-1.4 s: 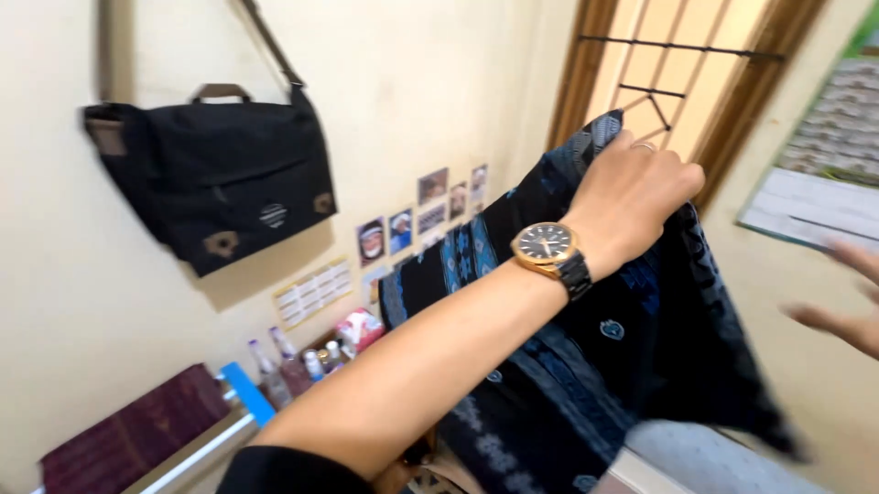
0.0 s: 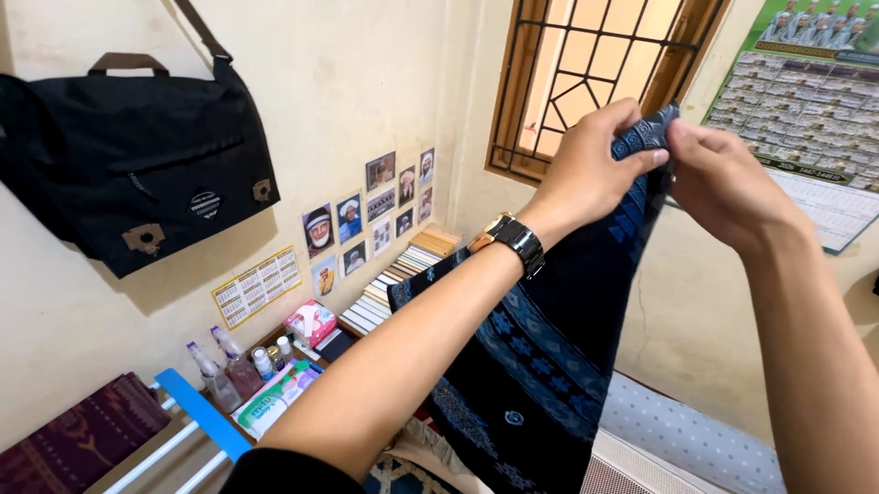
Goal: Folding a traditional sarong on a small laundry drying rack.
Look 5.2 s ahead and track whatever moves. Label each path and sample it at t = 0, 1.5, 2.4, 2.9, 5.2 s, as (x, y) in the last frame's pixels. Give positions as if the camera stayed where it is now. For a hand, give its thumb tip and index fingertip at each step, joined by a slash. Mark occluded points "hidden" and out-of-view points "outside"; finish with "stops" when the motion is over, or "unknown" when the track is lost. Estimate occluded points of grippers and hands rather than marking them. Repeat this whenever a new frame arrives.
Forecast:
black sarong with blue patterns: (543, 343) (529, 284) (506, 295) (530, 288) (183, 265)
left hand: (668, 153)/(630, 141) (289, 74)/(298, 88) (404, 53)/(441, 120) (461, 29)/(451, 75) outside
right hand: (679, 125)/(644, 137) (862, 113)/(790, 139) (574, 43)/(532, 97) outside/(540, 13) unknown

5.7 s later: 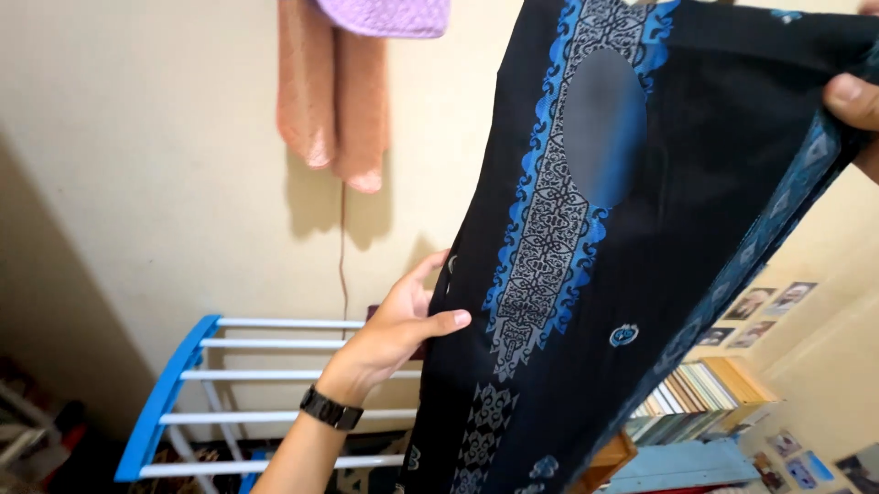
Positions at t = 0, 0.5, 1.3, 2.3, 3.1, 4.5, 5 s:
black sarong with blue patterns: (604, 254) (527, 251) (545, 305) (424, 386) (393, 348) (583, 405) (598, 464)
left hand: (465, 321)/(465, 261) (410, 354)/(425, 322) (382, 306)/(383, 295) (385, 458)/(409, 390) (405, 387)/(398, 374) (384, 167)/(383, 166) (327, 205)/(325, 220)

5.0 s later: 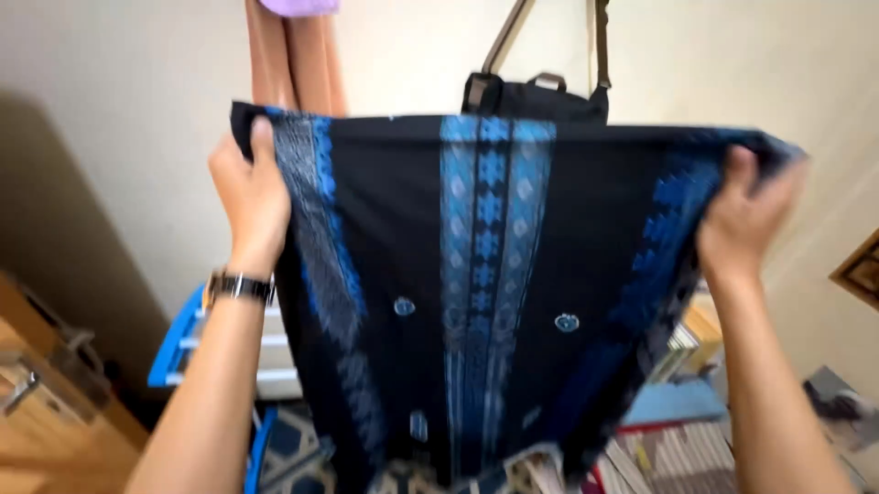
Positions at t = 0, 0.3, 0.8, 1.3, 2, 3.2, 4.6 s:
black sarong with blue patterns: (481, 288) (480, 241) (486, 248) (509, 304) (516, 332) (495, 260) (513, 246)
left hand: (269, 97)/(273, 113) (253, 75)/(261, 88) (232, 82)/(255, 97) (424, 121)/(452, 132) (486, 129)/(478, 156) (403, 351)/(356, 299) (408, 292)/(382, 209)
right hand: (753, 147)/(772, 135) (743, 127)/(753, 127) (804, 133)/(794, 134) (606, 128)/(559, 162) (541, 134)/(541, 138) (571, 140)/(565, 110) (626, 92)/(603, 79)

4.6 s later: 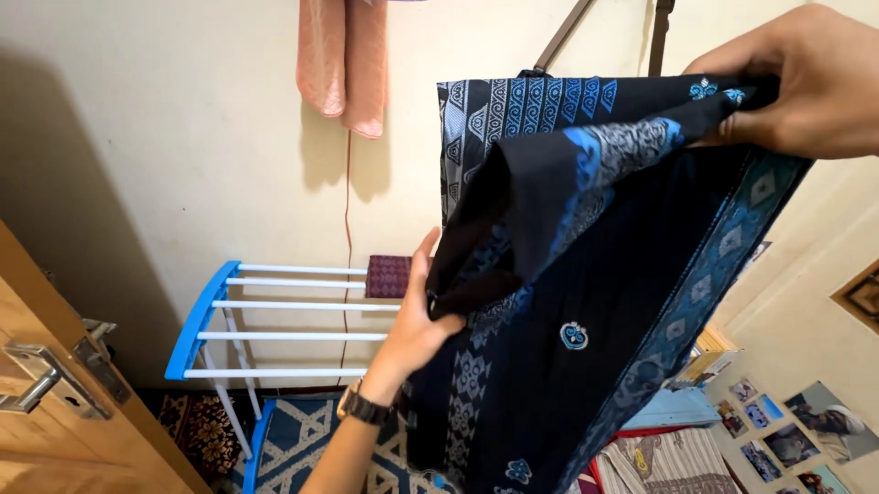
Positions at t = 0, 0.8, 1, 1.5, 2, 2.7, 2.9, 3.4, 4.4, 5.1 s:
black sarong with blue patterns: (577, 281) (503, 279) (520, 171) (427, 357) (420, 348) (412, 319) (415, 329) (480, 327) (580, 324) (577, 286)
left hand: (456, 321)/(431, 231) (420, 256)/(415, 247) (415, 180)/(406, 171) (371, 387)/(379, 374) (359, 394)/(369, 364) (453, 364)/(444, 344) (448, 399)/(453, 358) (378, 349)/(370, 321) (383, 139)/(370, 133) (337, 118)/(339, 120)
right hand: (709, 135)/(684, 119) (632, 139)/(616, 120) unknown

